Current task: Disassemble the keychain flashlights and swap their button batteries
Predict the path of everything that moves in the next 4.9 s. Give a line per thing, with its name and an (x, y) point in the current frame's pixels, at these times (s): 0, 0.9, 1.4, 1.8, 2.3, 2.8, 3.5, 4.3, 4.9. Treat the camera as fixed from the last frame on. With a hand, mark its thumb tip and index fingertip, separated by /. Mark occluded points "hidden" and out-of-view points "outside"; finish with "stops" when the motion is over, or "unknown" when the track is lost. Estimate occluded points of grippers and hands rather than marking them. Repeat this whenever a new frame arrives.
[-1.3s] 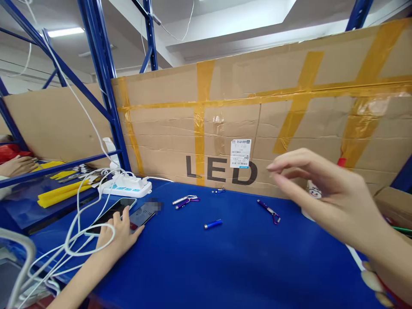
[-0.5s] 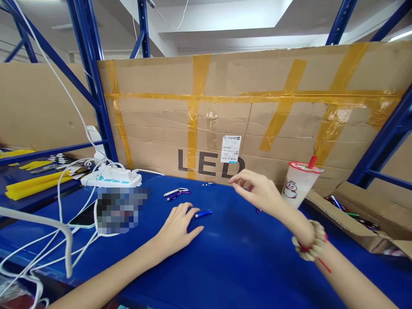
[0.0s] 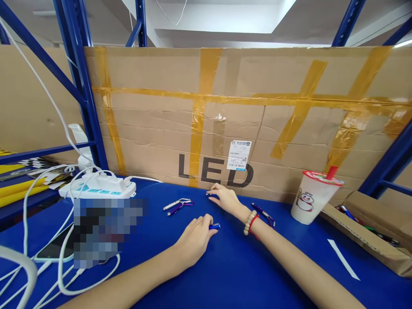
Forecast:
blue flashlight body: (214, 227) (222, 232) (221, 229) (221, 228) (221, 230) (218, 227) (212, 224) (205, 215) (211, 218)
left hand: (212, 229)/(212, 230) (222, 233)/(222, 240) (222, 230)/(219, 235) (221, 230)/(218, 236) (219, 229)/(217, 237) (220, 228)/(217, 234) (216, 226)/(214, 234) (208, 216)/(211, 221) (213, 220)/(210, 228)
right hand: (211, 198)/(207, 195) (222, 236)/(227, 235) (226, 216)/(223, 217) (227, 228)/(225, 229) (227, 231)/(224, 232) (228, 215)/(227, 218) (204, 189)/(201, 189) (210, 206)/(208, 205) (216, 220)/(211, 219)

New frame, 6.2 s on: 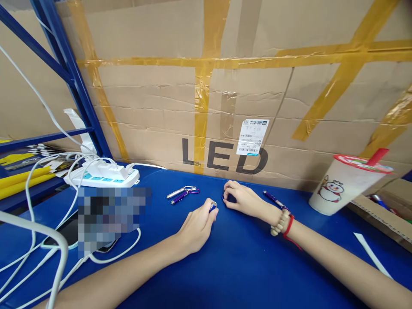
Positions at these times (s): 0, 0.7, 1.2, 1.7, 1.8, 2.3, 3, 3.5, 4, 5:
blue flashlight body: (212, 207) (216, 221) (220, 225) (226, 236) (226, 237) (222, 225) (221, 227) stops
flashlight end cap with blue carabiner: (225, 197) (236, 225) (240, 232) (239, 240) (239, 239) (236, 238) (239, 231) (242, 234) (244, 234) (242, 236)
left hand: (216, 207)/(214, 217) (234, 223)/(221, 226) (238, 227)/(226, 231) (239, 241)/(228, 242) (240, 241)/(227, 239) (236, 227)/(225, 231) (242, 237)/(230, 231) (243, 242)/(230, 236) (241, 238)/(228, 237) (234, 232)/(228, 234)
right hand: (226, 200)/(226, 201) (238, 225)/(234, 226) (241, 235)/(238, 234) (246, 240)/(228, 237) (246, 238)/(229, 232) (242, 244)/(231, 236) (245, 233)/(240, 230) (245, 234)/(241, 230) (242, 239)/(243, 234) (240, 241)/(234, 236)

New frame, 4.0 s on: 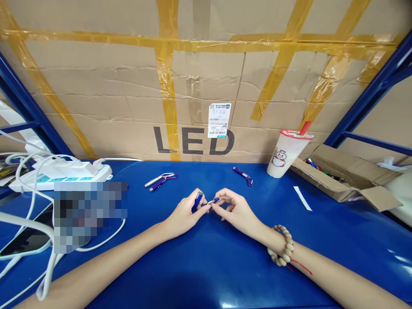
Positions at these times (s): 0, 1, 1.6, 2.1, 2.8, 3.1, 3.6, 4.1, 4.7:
flashlight end cap with blue carabiner: (214, 201) (212, 203) (209, 204) (212, 211) (211, 198) (209, 201) (211, 199) (210, 199) (208, 202)
right hand: (211, 204)/(213, 201) (210, 206)/(207, 204) (209, 211)/(204, 200) (209, 216)/(208, 219) (214, 205)/(208, 205) (213, 207)/(206, 207) (214, 204)/(208, 203) (213, 205)/(207, 205) (211, 208)/(208, 205)

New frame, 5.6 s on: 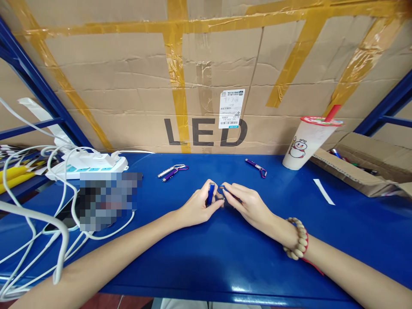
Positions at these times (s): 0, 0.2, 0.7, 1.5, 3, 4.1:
blue flashlight body: (210, 194) (209, 193) (208, 192) (212, 196) (223, 205) (222, 195)
left hand: (224, 200)/(215, 196) (223, 199)/(213, 194) (221, 195)/(213, 192) (224, 200)/(218, 199) (224, 206)/(228, 207) (221, 195)/(227, 197)
right hand: (225, 195)/(219, 195) (226, 191)/(221, 186) (229, 190)/(222, 184) (224, 197)/(223, 200) (225, 205)/(231, 208) (231, 196)/(227, 193)

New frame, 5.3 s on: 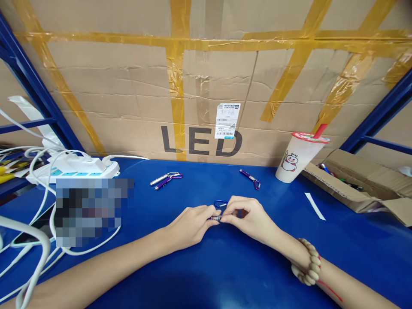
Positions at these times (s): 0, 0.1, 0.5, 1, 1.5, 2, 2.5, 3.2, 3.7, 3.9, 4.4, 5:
blue flashlight body: (214, 218) (215, 218) (215, 212) (215, 209) (215, 215) (214, 216) (214, 215) (215, 214) (215, 213) stops
left hand: (216, 218)/(214, 222) (217, 219)/(215, 224) (216, 212)/(222, 214) (215, 210)/(220, 211) (215, 216)/(218, 218) (215, 216)/(215, 217) (215, 216)/(219, 214) (217, 218)/(221, 213) (216, 217)/(220, 214) (216, 217)/(220, 214) (217, 216)/(221, 210) (217, 214)/(214, 215)
right hand: (218, 215)/(223, 220) (216, 218)/(225, 224) (216, 212)/(222, 218) (221, 209)/(222, 208) (219, 213)/(220, 216) (217, 214)/(223, 223) (218, 212)/(225, 222) (217, 215)/(225, 218) (219, 213)/(222, 214) (219, 213)/(222, 215) (220, 212)/(221, 211) (220, 210)/(219, 209)

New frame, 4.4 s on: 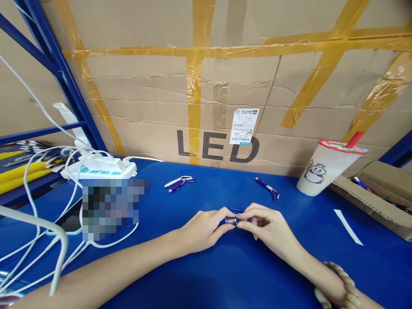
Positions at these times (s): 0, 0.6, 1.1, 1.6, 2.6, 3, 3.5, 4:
left hand: (233, 226)/(236, 221) (232, 225)/(229, 225) (232, 225)/(234, 221) (233, 229)/(233, 229) (233, 230)/(234, 225) (233, 229)/(235, 223) (230, 222)/(235, 222) (229, 217)/(234, 224)
right hand: (236, 223)/(237, 221) (236, 221)/(234, 219) (237, 221)/(238, 220) (236, 226)/(238, 226) (233, 227)/(240, 235) (233, 226)/(240, 234) (232, 222)/(239, 228) (242, 222)/(233, 217)

